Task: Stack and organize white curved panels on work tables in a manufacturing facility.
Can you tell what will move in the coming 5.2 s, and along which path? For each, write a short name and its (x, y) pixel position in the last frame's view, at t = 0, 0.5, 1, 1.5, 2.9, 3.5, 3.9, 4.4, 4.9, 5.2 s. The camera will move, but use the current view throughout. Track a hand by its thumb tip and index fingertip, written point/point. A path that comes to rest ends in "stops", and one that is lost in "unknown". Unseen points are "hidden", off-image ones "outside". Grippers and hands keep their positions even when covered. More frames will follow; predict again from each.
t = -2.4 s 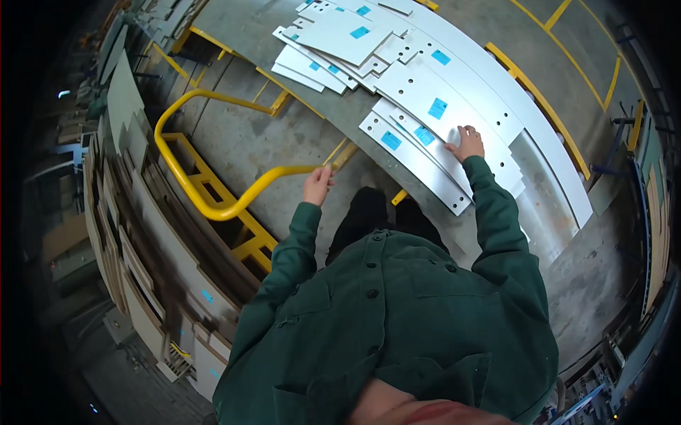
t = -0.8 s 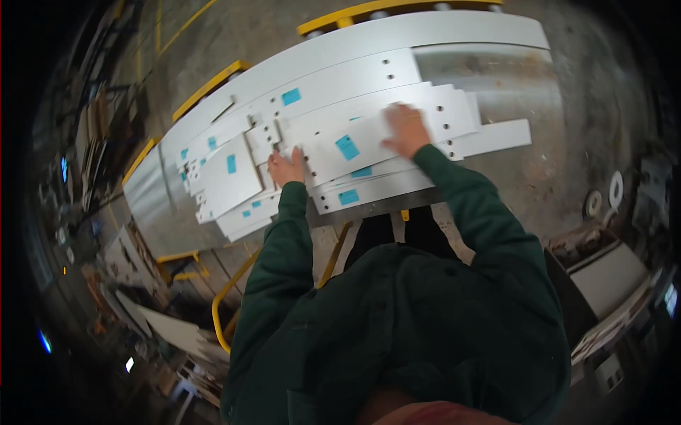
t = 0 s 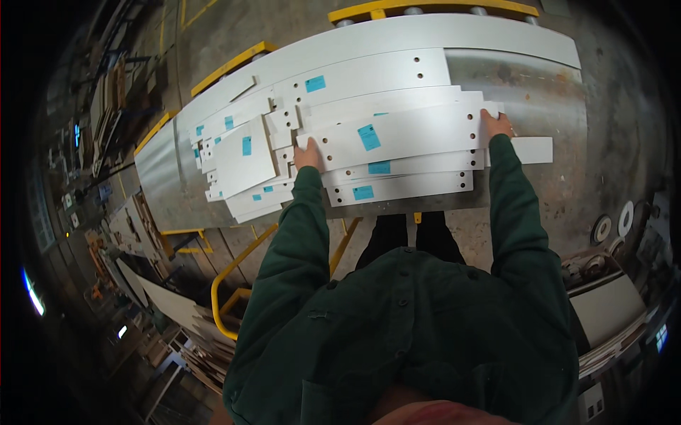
pair of wide white drilled panels: (394, 135) (421, 144) (524, 188) (581, 273) (547, 401) (547, 391) (545, 389) (549, 389) stops
left hand: (312, 138)/(298, 147) (306, 130)/(298, 142) (396, 102)/(378, 100) (577, 186)/(566, 178) (580, 394)/(580, 387) (579, 381)/(576, 376) (577, 386)/(580, 382) (565, 382)/(565, 391) (564, 379)/(553, 392) (569, 377)/(557, 391)
right hand: (483, 111)/(498, 114) (505, 166)/(513, 173) (574, 243)/(575, 244) (577, 324)/(583, 318) (508, 418)/(505, 417) (520, 409)/(515, 409) (519, 407)/(518, 402) (523, 401)/(521, 395) (522, 400)/(520, 393) (527, 398)/(527, 391)

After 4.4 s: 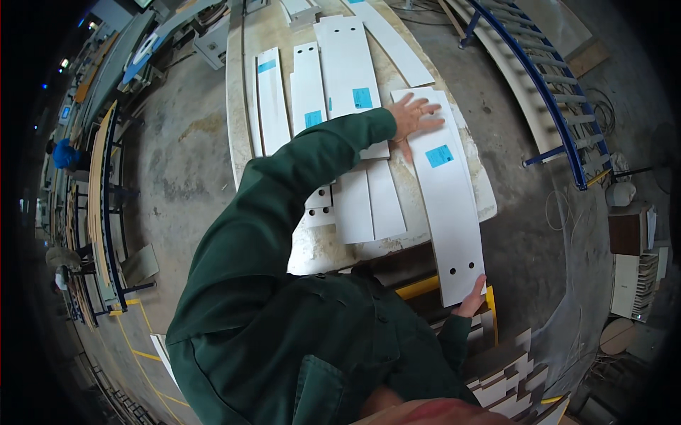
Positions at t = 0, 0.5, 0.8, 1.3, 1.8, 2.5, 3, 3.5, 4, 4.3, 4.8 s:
pair of wide white drilled panels: (449, 193) (452, 193) (447, 177) (431, 150) (431, 150) (431, 150) (431, 150) hidden hidden hidden hidden
wide white drilled panel: (352, 85) (352, 85) (352, 85) (352, 85) (351, 80) (439, 94) (433, 142) (437, 133) (432, 138) (425, 149) (426, 138)
left hand: (407, 159)/(443, 121) (411, 157)/(469, 155) (403, 140)/(463, 141) (399, 115)/(415, 91) (221, 176)/(213, 164) (209, 195)/(201, 187) (228, 185)/(220, 174) (441, 158)/(412, 149) (436, 165)/(415, 157) (432, 177)/(412, 172) (428, 165)/(413, 164)
right hand: (484, 277)/(475, 273) (484, 276)/(474, 272) (480, 261)/(470, 255) (479, 228)/(500, 237) (336, 101)/(374, 78) (441, 134)/(467, 108) (422, 181)/(463, 151) (451, 122)/(457, 121) (449, 128)/(451, 124) (444, 139)/(445, 134) (439, 108)/(443, 109)

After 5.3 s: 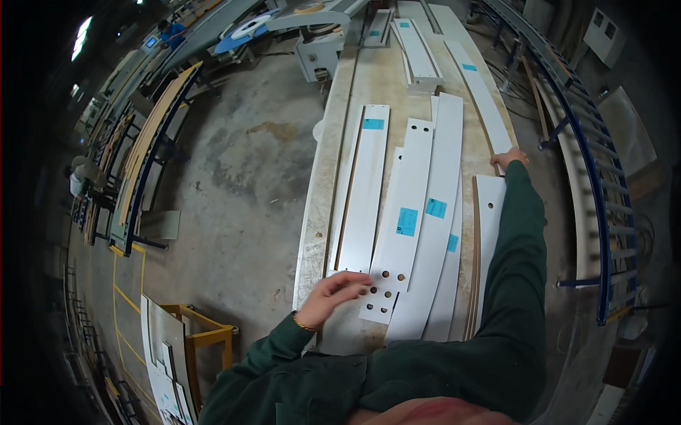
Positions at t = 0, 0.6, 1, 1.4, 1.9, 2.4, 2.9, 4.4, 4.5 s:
long white panel with blue label: (481, 93) (486, 149) (440, 264) (431, 248) (443, 250) (450, 255) (454, 264) (466, 234) (466, 234)
long white panel with blue label: (434, 223) (434, 223) (434, 223) (437, 233) (441, 244) (443, 244) hidden hidden hidden
left hand: (358, 288)/(368, 279) (405, 243)/(407, 238) (381, 229)/(379, 218) (363, 243)/(363, 230) (420, 303)/(422, 284) (456, 300)/(437, 269) (452, 266)/(432, 245) (375, 232)/(369, 220) (366, 240)/(363, 227)
right hand: (495, 159)/(509, 158) (513, 209)/(519, 217) (422, 332)/(459, 325) (398, 325)/(444, 310) (423, 330)/(466, 308) (424, 355)/(465, 333) (529, 322)/(537, 314) (389, 228)/(439, 216) (383, 231)/(434, 213)

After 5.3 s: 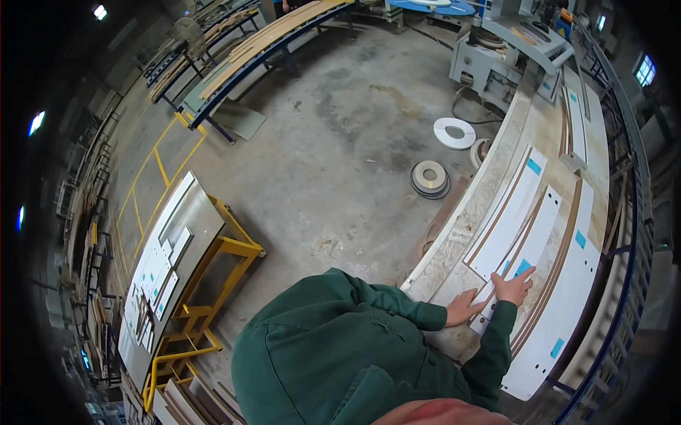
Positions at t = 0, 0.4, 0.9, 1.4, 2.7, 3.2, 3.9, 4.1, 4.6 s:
stack of narrow white drilled panels: (524, 260) (527, 264) (530, 257) (541, 286) hidden hidden hidden hidden hidden
left hand: (483, 304)/(477, 292) (497, 303)/(489, 283) (529, 262)/(514, 248) (538, 280)/(533, 268) (204, 256)/(208, 254) (170, 287)/(174, 285) (144, 300)/(147, 305) (149, 293)/(149, 297) (150, 292)/(151, 300)
right hand: (500, 277)/(539, 268) (501, 286)/(538, 269) (502, 281)/(535, 275) (553, 339)/(567, 344) (289, 223)/(293, 223) (254, 207)/(258, 208) (177, 234)/(182, 234) (184, 234)/(191, 234) (176, 243)/(188, 239)

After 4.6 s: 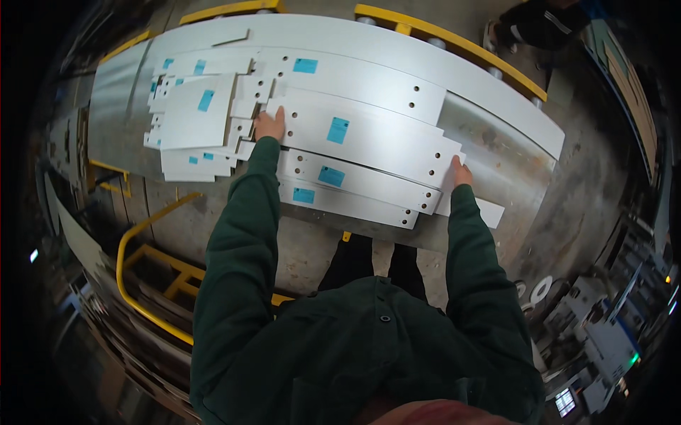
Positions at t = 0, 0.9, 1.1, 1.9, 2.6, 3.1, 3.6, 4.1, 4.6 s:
bunch of wide white drilled panels: (362, 138) (457, 273) (472, 301) (520, 367) (477, 421) outside (457, 419) (458, 421) outside
left hand: (284, 108)/(264, 113) (419, 197)/(391, 181) (473, 241)/(447, 226) (563, 330)/(558, 319) (507, 413)/(508, 408) (484, 423)/(484, 420) (479, 414)/(480, 411) (480, 413)/(482, 408) (479, 420)/(481, 419)
right hand: (455, 154)/(462, 164) (495, 302)/(489, 296) (490, 333)/(483, 324) (482, 397)/(478, 390) outside outside outside/(424, 424) outside outside

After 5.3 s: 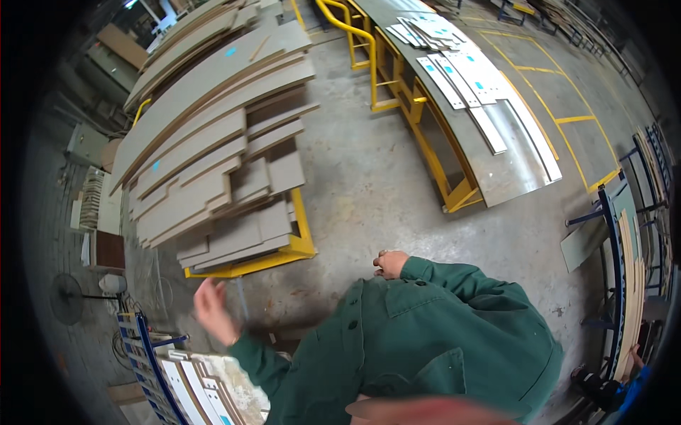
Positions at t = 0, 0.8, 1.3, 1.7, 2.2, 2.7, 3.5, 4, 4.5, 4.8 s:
wide white drilled panel: (484, 70) (484, 70) (484, 70) (484, 70) (481, 76) (501, 101) stops
wide white drilled panel: (470, 76) (470, 76) (470, 76) (470, 76) (470, 76) (470, 76) (470, 78) (485, 82) (502, 104) (498, 110)
left hand: (207, 287)/(208, 281) (412, 79)/(408, 85) (434, 58)/(430, 62) (449, 53)/(447, 56) (461, 55)/(460, 56) (450, 63)/(444, 58) (451, 64)/(442, 60) (464, 70)/(455, 67) (483, 78)/(474, 74) (485, 80)/(474, 79)
right hand: (375, 272)/(376, 264) (442, 102)/(444, 107) (496, 105)/(492, 111) (492, 95)/(495, 94) (495, 102)/(498, 96) (486, 104)/(488, 106) (488, 99)/(491, 94) (509, 91)/(507, 88) (521, 130)/(527, 131) (526, 143)/(529, 157)

